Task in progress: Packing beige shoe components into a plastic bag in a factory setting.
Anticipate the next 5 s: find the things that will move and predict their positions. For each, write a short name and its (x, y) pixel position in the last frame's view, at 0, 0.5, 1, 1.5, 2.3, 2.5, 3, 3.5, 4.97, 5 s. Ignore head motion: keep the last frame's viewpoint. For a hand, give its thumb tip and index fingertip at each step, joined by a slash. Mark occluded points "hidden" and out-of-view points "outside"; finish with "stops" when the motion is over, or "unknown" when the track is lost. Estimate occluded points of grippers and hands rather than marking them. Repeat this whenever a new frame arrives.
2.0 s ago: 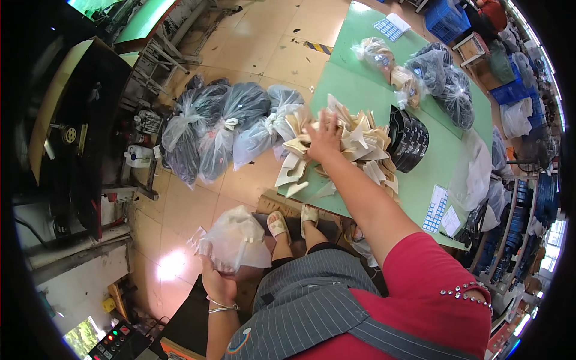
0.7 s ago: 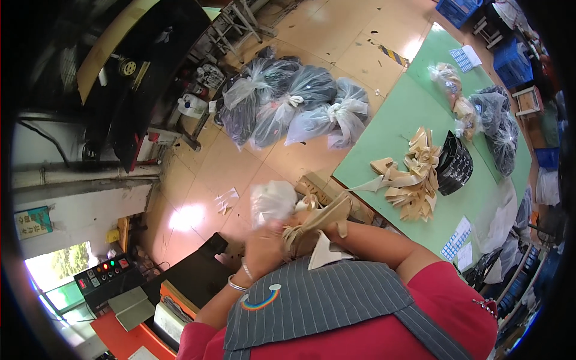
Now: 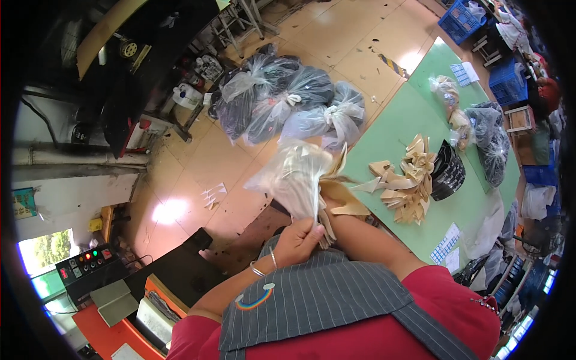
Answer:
clear plastic bag: (292, 178) (317, 221) (271, 183) (238, 210) (283, 188) (284, 192) (346, 193) (385, 207) (385, 227) (386, 228)
bunch of beige shoe components: (326, 193) (355, 238) (290, 194) (270, 213) hidden hidden hidden hidden hidden hidden
bunch of beige shoe components: (408, 180) (408, 180) (408, 180) (400, 177) (325, 242) (330, 239) (363, 257) (382, 265) (403, 251) (404, 251)
left hand: (315, 226)/(312, 233) (293, 226)/(294, 238) (253, 191)/(248, 200) (228, 207)/(218, 215) (288, 217)/(290, 222) (313, 238)/(307, 241) (365, 249)/(361, 248) (402, 236)/(401, 239) (379, 243)/(371, 244) (378, 241)/(370, 242)
right hand: (277, 191)/(270, 190) (339, 227)/(329, 223) (297, 200)/(290, 195) (405, 161)/(428, 161) (307, 240)/(288, 225) (306, 210)/(298, 197) (349, 264)/(365, 229) (363, 279)/(393, 258) (409, 257)/(401, 236) (414, 256)/(405, 235)

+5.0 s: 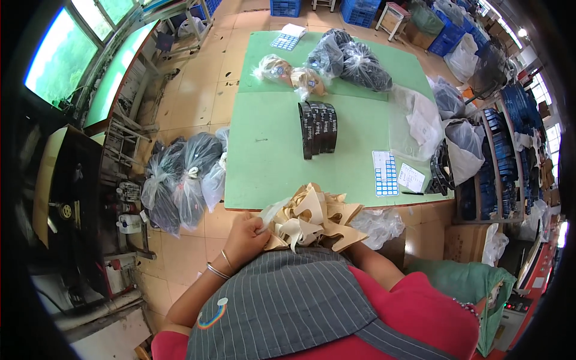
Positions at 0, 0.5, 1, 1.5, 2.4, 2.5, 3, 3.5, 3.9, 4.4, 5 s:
clear plastic bag: (277, 214) (290, 226) (281, 208) (301, 205) (315, 213) (315, 213) (307, 214) (271, 210) (281, 211) (283, 187) (275, 204)
bunch of beige shoe components: (312, 219) (295, 228) (288, 233) (299, 219) (307, 224) (308, 226) (310, 219) (279, 217) (282, 210) (280, 160) (267, 186)
left hand: (268, 231)/(260, 236) (252, 217)/(252, 219) (281, 216)/(281, 214) (250, 201)/(247, 205) (292, 202)/(290, 202) (295, 202)/(292, 203) (289, 193)/(288, 198) (249, 216)/(243, 215) (247, 207)/(243, 210) (245, 164)/(249, 159) (238, 186)/(248, 183)
right hand: (339, 213)/(318, 204) (315, 216)/(293, 197) (274, 220)/(274, 217) (305, 203)/(308, 204) (327, 221)/(328, 219) (328, 222)/(330, 219) (340, 209)/(338, 212) (307, 203)/(315, 197) (317, 224)/(310, 210) (335, 164)/(337, 154) (308, 189)/(305, 181)

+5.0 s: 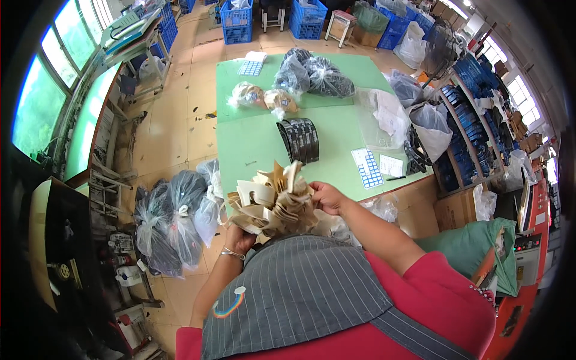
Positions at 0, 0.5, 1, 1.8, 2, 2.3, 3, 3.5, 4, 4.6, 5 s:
clear plastic bag: (281, 218) (273, 221) (282, 188) (282, 196) (285, 198) (287, 179) (283, 214) (300, 227) (300, 210) (304, 209) (307, 213)
bunch of beige shoe components: (273, 202) (272, 209) (272, 169) (269, 173) (272, 175) (280, 157) (284, 203) (295, 223) (306, 232) (313, 215) (314, 225)
left hand: (242, 209)/(251, 204) (246, 215)/(253, 211) (239, 190)/(252, 183) (253, 189)/(263, 184) (264, 191)/(274, 189) (248, 186)/(250, 195) (261, 221)/(255, 218) (306, 219)/(301, 198) (303, 217)/(299, 214) (311, 223)/(313, 205) (318, 216)/(312, 212)
right hand: (307, 197)/(303, 190) (306, 219)/(304, 222) (315, 169)/(313, 164) (301, 181)/(296, 173) (299, 178)/(303, 174) (326, 159)/(330, 158) (307, 190)/(304, 189) (311, 205)/(308, 201) (306, 215)/(304, 209) (317, 198)/(312, 194) (314, 195)/(313, 196)

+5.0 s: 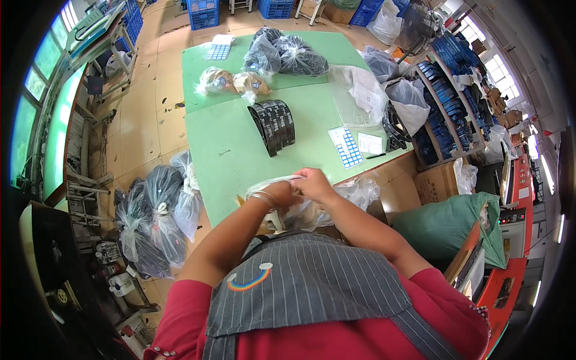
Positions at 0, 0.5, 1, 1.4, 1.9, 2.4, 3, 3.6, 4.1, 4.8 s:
clear plastic bag: (288, 200) (290, 186) (295, 176) (291, 190) (283, 186) (282, 197) (286, 194) (281, 200) (276, 199) (280, 206)
bunch of beige shoe components: (297, 212) (290, 188) (296, 181) (293, 186) (288, 180) (284, 187) (281, 197) (276, 193) (273, 191) hidden
left hand: (300, 202)/(293, 198) (263, 169)/(264, 173) (242, 168)/(235, 169) (257, 185)/(255, 180) (304, 200)/(289, 197) (293, 178)/(290, 176) (266, 192)/(256, 187) (289, 200)/(280, 182) (256, 174)/(265, 169) (288, 182)/(287, 174)
right hand: (294, 181)/(292, 182) (319, 167)/(316, 155) (344, 162)/(349, 176) (316, 165)/(320, 169) (305, 166)/(304, 173) (293, 183)/(292, 185) (291, 177)/(290, 177) (274, 196)/(269, 195) (286, 178)/(283, 169) (285, 188)/(287, 180)

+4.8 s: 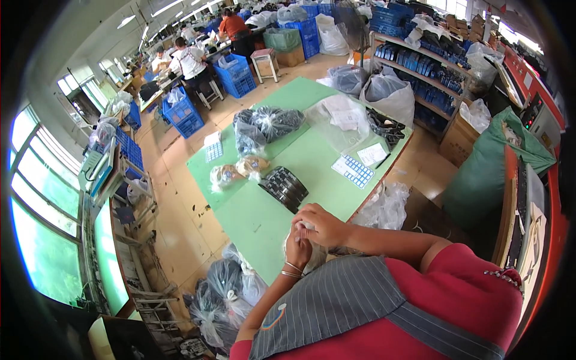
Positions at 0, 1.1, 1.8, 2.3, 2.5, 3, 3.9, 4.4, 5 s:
clear plastic bag: (308, 249) (307, 252) (302, 254) (308, 251) (308, 248) (315, 249) (321, 245) (320, 241) (319, 241)
left hand: (308, 228)/(306, 222) (295, 240)/(295, 238) (294, 239)/(291, 235) (300, 236)/(297, 227) (298, 230)/(293, 219) (300, 229)/(299, 217) (311, 230)/(312, 228) (302, 226)/(310, 219) (306, 223)/(314, 225)
right hand: (300, 234)/(298, 227) (295, 231)/(292, 234) (294, 243)/(300, 236) (302, 238)/(299, 229) (305, 233)/(301, 228) (300, 231)/(298, 229) (309, 215)/(310, 215) (323, 224)/(319, 222) (317, 236)/(312, 216)

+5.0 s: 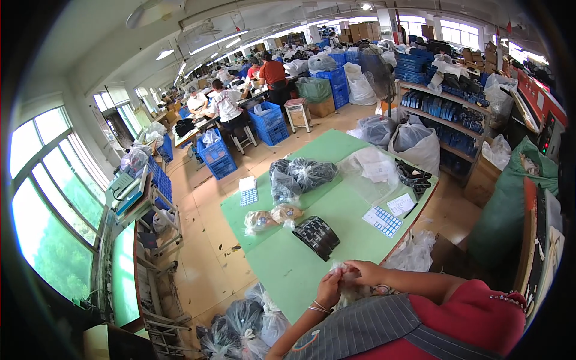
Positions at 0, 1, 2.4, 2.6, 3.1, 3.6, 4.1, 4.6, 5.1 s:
clear plastic bag: (349, 286) (349, 295) (345, 285) (347, 284) (348, 284) (341, 287) (341, 296) stops
left hand: (338, 269)/(346, 272) (342, 287)/(343, 284) (344, 283)/(348, 283) (352, 288)/(353, 284) (345, 285)/(349, 281) (336, 286)/(338, 284) (328, 285)/(324, 284) (330, 286)/(325, 290) (315, 300)/(317, 297)
right hand: (348, 282)/(344, 263) (335, 281)/(333, 277) (353, 286)/(357, 284) (348, 284)/(352, 281) (350, 276)/(350, 279) (341, 288)/(333, 279) (329, 281)/(326, 282) (334, 276)/(339, 273) (344, 276)/(348, 274)

